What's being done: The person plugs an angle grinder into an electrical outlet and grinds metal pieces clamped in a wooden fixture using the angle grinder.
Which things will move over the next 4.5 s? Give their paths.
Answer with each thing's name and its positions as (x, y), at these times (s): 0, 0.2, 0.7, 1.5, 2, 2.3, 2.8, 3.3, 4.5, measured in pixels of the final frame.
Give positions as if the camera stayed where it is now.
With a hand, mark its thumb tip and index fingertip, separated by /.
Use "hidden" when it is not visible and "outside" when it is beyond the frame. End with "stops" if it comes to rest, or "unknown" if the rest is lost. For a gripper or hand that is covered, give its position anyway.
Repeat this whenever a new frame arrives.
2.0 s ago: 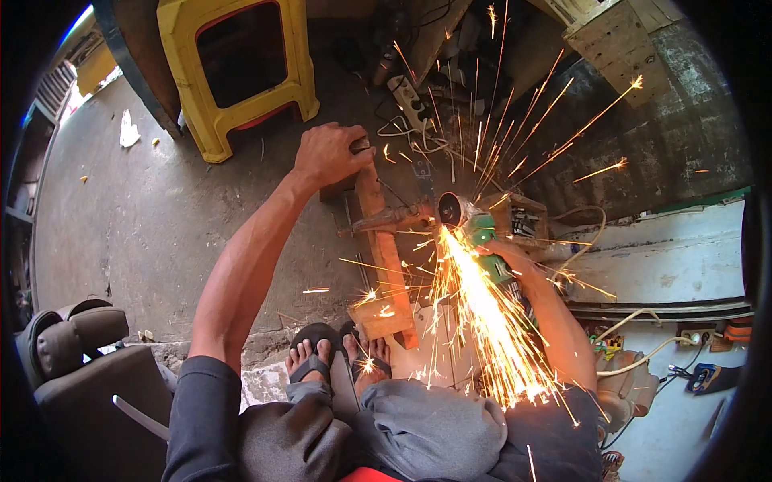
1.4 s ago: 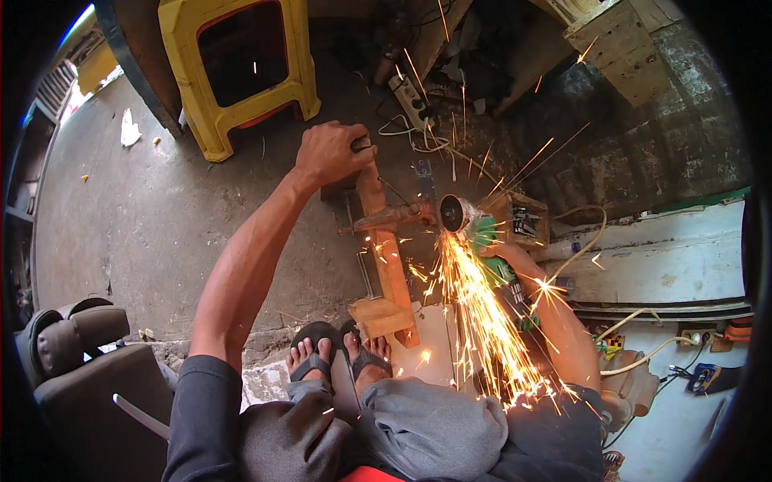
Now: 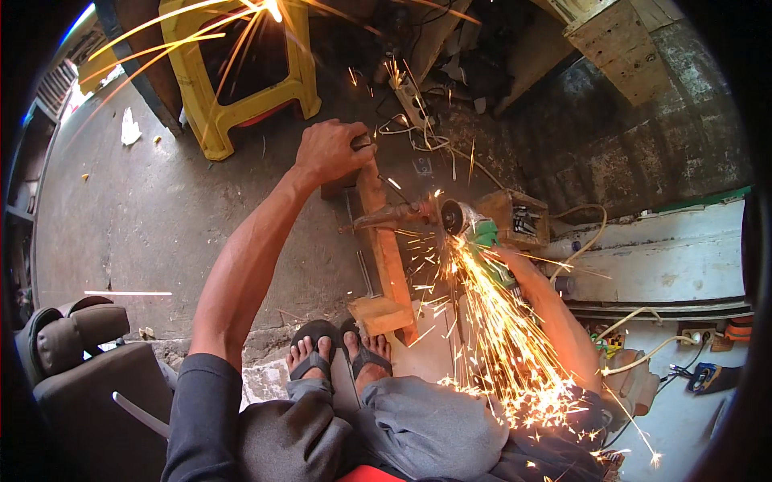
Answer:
green angle grinder: (487, 243) (487, 246) (492, 262) stops
right hand: (482, 251)/(476, 257) (483, 255)/(477, 261) (486, 262)/(482, 263) (483, 263)/(481, 266) (483, 263)/(477, 268) (483, 262)/(477, 267) (484, 265)/(478, 266) (485, 263)/(479, 264) (485, 268)/(480, 273)

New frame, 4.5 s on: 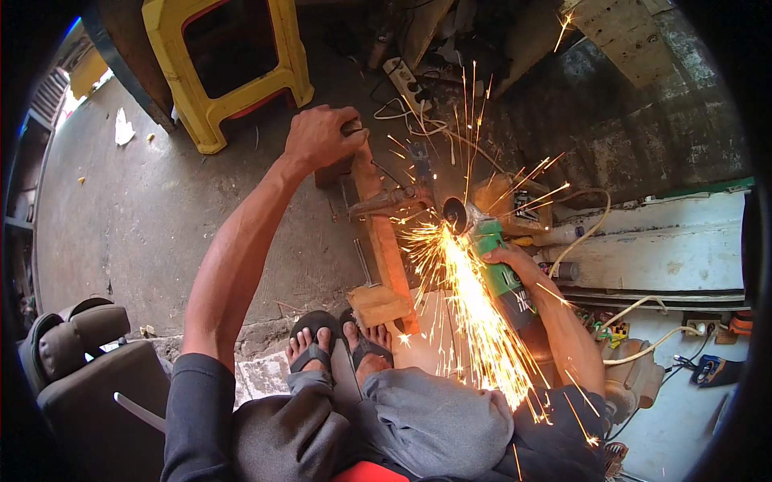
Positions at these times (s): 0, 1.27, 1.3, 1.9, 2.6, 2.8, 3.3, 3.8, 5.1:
green angle grinder: (492, 249) (480, 214) (480, 213) (478, 206) stops
right hand: (487, 254)/(482, 259) (472, 212)/(472, 219) (472, 212)/(472, 219) (471, 206)/(471, 211) (473, 197)/(471, 202) (472, 201)/(470, 207) (469, 206)/(472, 214) (469, 202)/(468, 209) (468, 201)/(464, 209)

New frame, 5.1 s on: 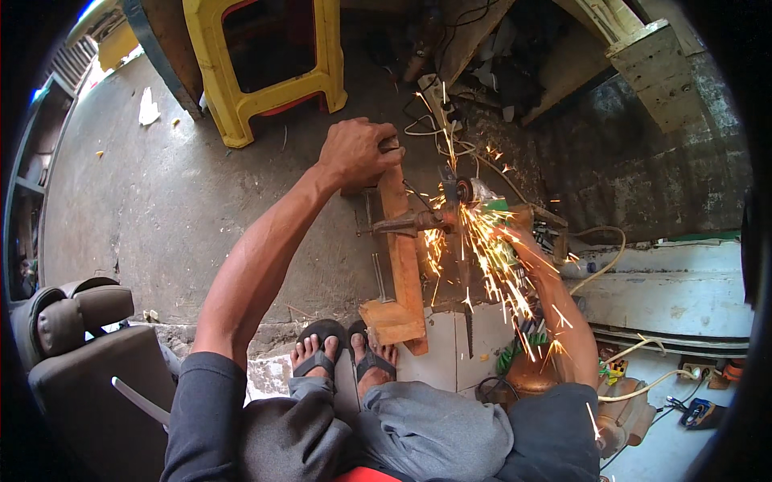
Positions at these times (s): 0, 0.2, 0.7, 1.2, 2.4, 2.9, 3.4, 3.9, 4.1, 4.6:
green angle grinder: (497, 229) (494, 234) (497, 257) (499, 252) (557, 290) (515, 279) (460, 294) (449, 276) (444, 267) (402, 261)
wooden fixture with vise and clamped metal blade: (399, 235) (398, 236) (398, 234) (398, 236) (362, 205) (346, 140) (321, 217) (348, 189) (360, 195) (353, 198)
left hand: (395, 151)/(385, 138) (397, 151)/(385, 138) (394, 148)/(382, 140) (396, 149)/(382, 139) (306, 140)/(284, 126) (303, 177)/(289, 150) (300, 308)/(268, 285) (315, 278)/(285, 246) (317, 276)/(289, 242) (303, 279)/(274, 245)
right hand: (488, 228)/(482, 235) (490, 235)/(488, 244) (492, 258)/(490, 263) (491, 252)/(491, 262) (559, 289)/(549, 289) (514, 282)/(510, 278) (448, 296)/(456, 285) (434, 294)/(461, 278) (430, 288)/(459, 270) (399, 291)/(426, 256)

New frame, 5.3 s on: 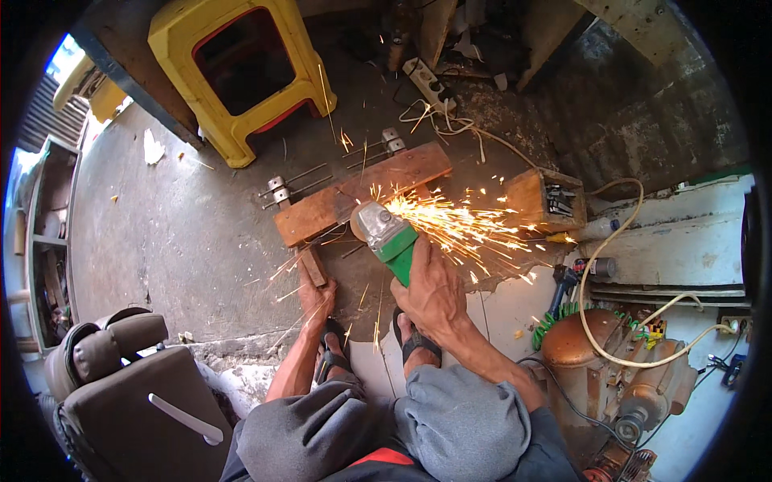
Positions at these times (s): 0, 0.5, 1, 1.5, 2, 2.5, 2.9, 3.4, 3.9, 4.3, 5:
green angle grinder: (393, 246) (372, 254) (408, 238) (411, 236) (411, 233) (416, 232) (418, 231) (420, 230) (421, 229) (429, 228) (438, 226)
right hand: (404, 279)/(424, 237) (388, 288)/(408, 242) (412, 274)/(434, 241) (415, 273)/(439, 239) (413, 271)/(441, 229) (416, 268)/(442, 235) (418, 268)/(444, 237) (421, 264)/(447, 227) (418, 262)/(445, 227) (426, 259)/(454, 227) (432, 257)/(460, 229)

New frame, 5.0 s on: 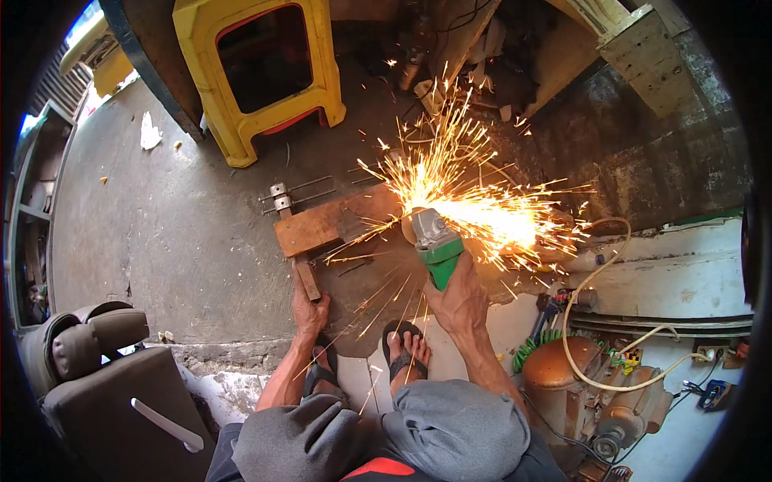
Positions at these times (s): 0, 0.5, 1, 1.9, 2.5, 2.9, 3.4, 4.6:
green angle grinder: (439, 249) (435, 246) (458, 241) (419, 255) (473, 249) (501, 279) (514, 293) (475, 269)
wooden fixture with vise and clamped metal blade: (359, 213) (360, 212) (363, 211) (359, 211) (364, 208) (337, 189) (312, 206) (338, 250)
left hand: (325, 292)/(293, 264) (322, 293)/(292, 265) (321, 295)/(292, 264) (319, 295)/(288, 266) (317, 293)/(288, 262) (266, 269)/(243, 239) (217, 204)/(213, 201) (270, 171)/(262, 164)
right hand: (430, 279)/(460, 254) (429, 279)/(458, 251) (445, 271)/(476, 246) (420, 290)/(444, 261) (459, 276)/(488, 256) (485, 290)/(509, 278) (501, 303)/(513, 289) (477, 276)/(469, 274)

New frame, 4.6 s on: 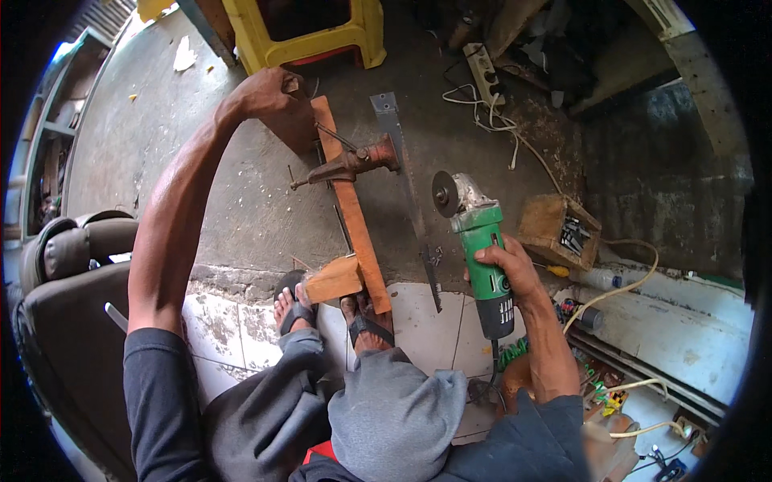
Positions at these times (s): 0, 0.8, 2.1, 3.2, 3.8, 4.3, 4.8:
green angle grinder: (481, 246) (471, 234) (476, 225) (490, 298) (485, 332) (484, 334) (485, 340)
right hand: (480, 254)/(474, 250) (468, 238)/(464, 234) (471, 240)/(468, 237) (488, 312)/(481, 295) (483, 350)/(477, 330) (483, 352)/(479, 332) (482, 358)/(480, 338)

